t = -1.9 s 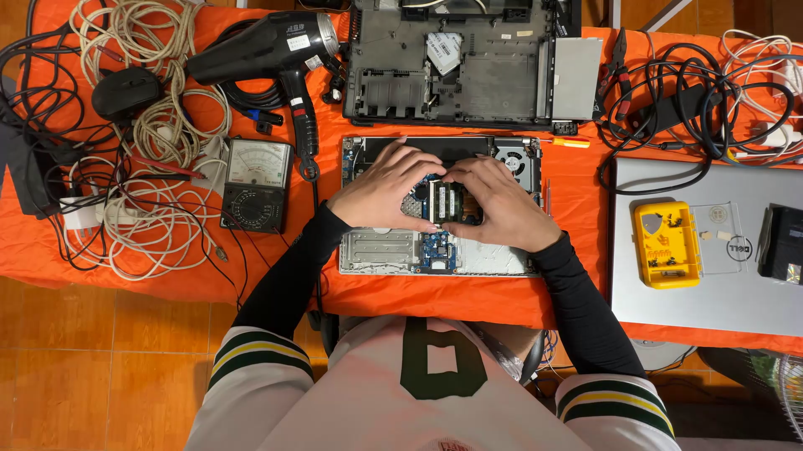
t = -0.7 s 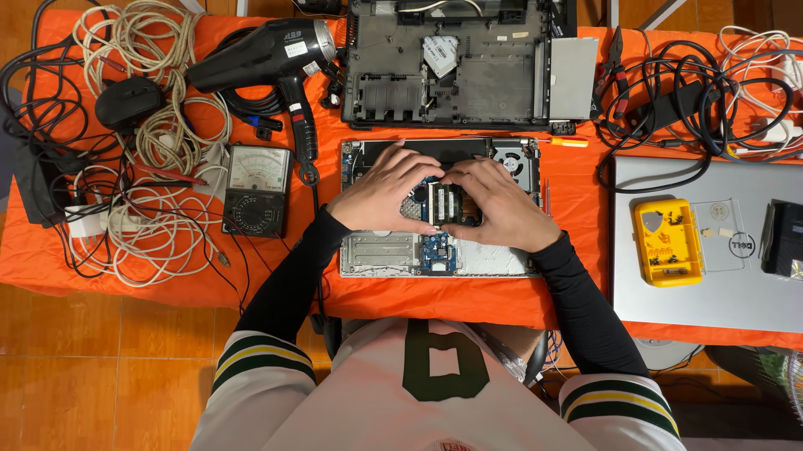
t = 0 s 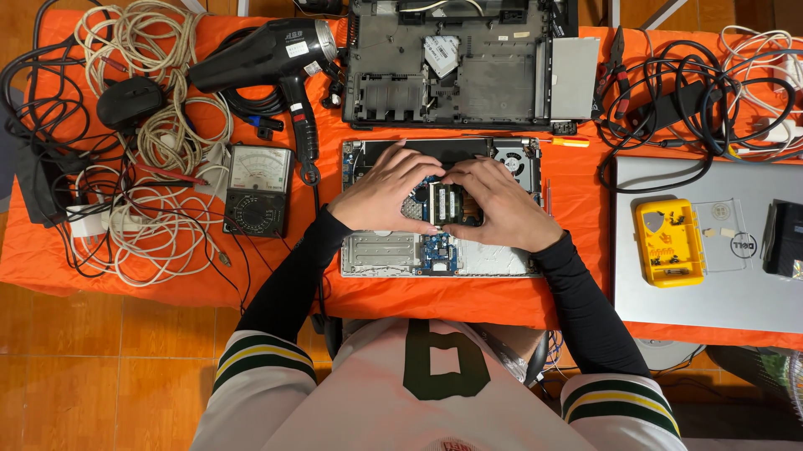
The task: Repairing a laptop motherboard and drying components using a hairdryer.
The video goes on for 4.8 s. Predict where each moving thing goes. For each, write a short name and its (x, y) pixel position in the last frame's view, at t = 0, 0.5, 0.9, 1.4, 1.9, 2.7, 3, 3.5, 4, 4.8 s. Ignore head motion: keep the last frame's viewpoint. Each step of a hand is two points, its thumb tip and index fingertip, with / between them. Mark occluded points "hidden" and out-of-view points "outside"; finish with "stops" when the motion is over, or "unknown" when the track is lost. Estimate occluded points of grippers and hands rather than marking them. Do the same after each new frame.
left hand: (434, 235)/(440, 173) (435, 236)/(439, 170) (436, 235)/(440, 171) (435, 236)/(440, 171) (436, 235)/(439, 172) (436, 237)/(440, 173) (435, 237)/(438, 174) (434, 238)/(434, 182) (436, 239)/(435, 183) (431, 240)/(430, 188)

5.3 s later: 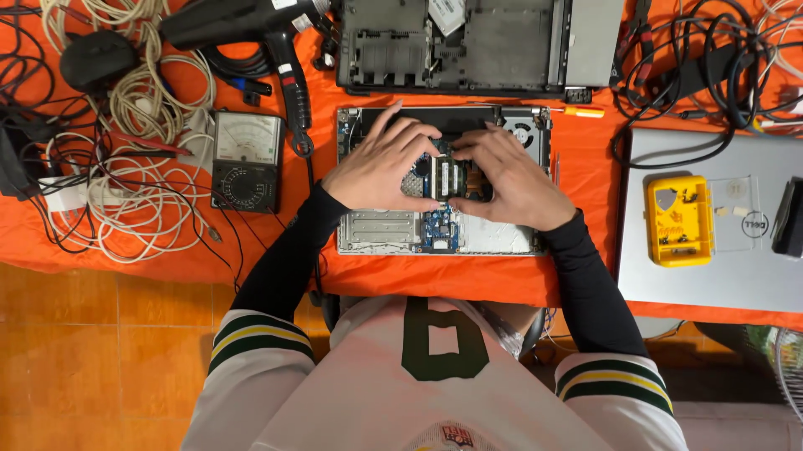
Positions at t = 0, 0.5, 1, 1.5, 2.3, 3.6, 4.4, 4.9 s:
right hand: (452, 207)/(457, 158) (451, 204)/(455, 160) (451, 193)/(456, 148) stops

